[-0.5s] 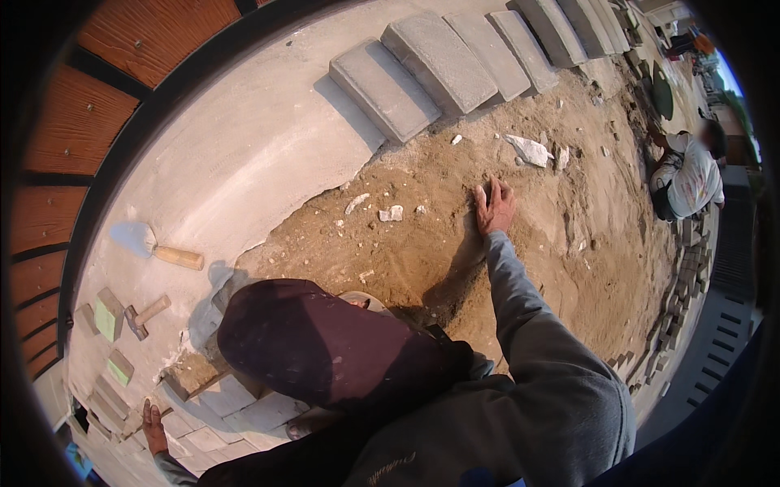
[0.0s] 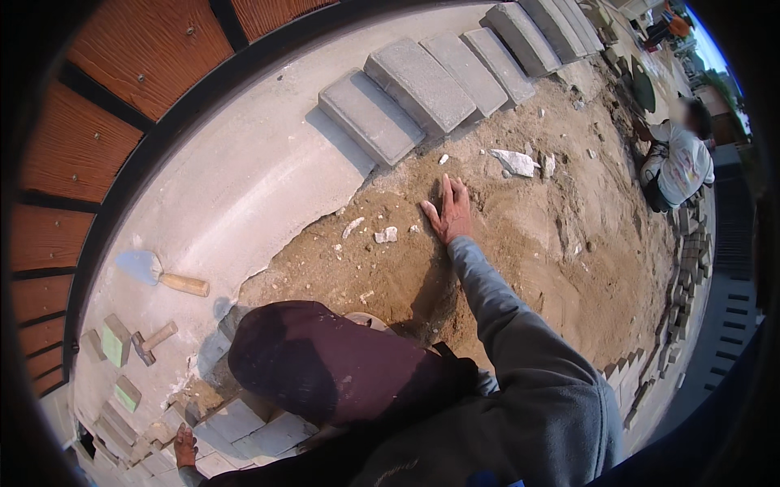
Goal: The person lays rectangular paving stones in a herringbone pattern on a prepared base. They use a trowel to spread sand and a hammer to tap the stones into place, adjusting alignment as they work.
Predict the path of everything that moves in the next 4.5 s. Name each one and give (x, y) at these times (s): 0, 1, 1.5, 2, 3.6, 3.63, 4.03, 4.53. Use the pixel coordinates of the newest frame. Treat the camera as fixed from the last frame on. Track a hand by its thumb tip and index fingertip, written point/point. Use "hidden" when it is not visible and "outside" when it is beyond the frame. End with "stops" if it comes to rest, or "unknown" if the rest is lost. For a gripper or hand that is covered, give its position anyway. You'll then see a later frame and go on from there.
left hand: (188, 426)/(184, 419) (249, 450)/(242, 456) (258, 448)/(250, 457) (258, 447)/(251, 456) (274, 457)/(262, 455) (273, 458)/(262, 455) unknown
right hand: (424, 203)/(446, 175) (272, 291)/(281, 280) (211, 377)/(208, 364) (207, 389)/(192, 387) (196, 365)/(184, 355) (182, 346)/(170, 334) (314, 259)/(309, 218) (470, 276)/(493, 266)

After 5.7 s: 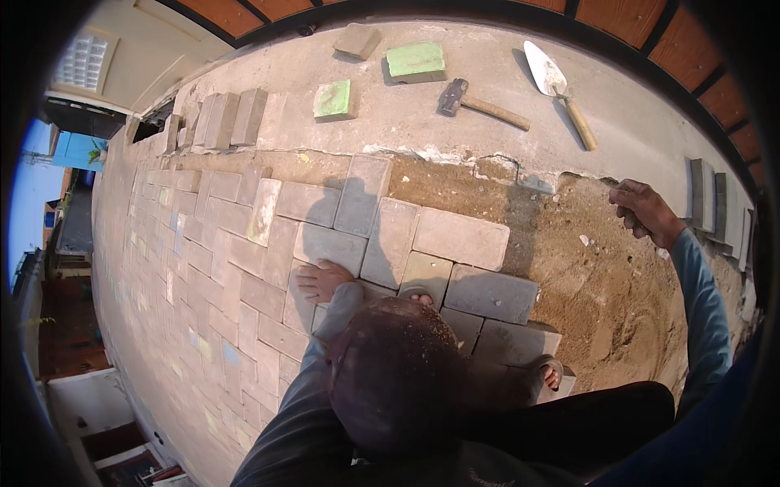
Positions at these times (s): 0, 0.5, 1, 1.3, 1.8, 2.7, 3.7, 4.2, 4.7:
small sledge hammer with wooden handle: (480, 106) (480, 106) (480, 106) (480, 106) (491, 106) (508, 172) (507, 160) (541, 213) (570, 228)
right hand: (613, 191)/(618, 201) (435, 172)/(437, 159) (454, 186)/(454, 179) (458, 197)/(451, 183) (511, 131)/(514, 109) (521, 185)/(532, 174) (524, 179)/(531, 182) (557, 219)/(569, 220) (504, 182)/(505, 162)

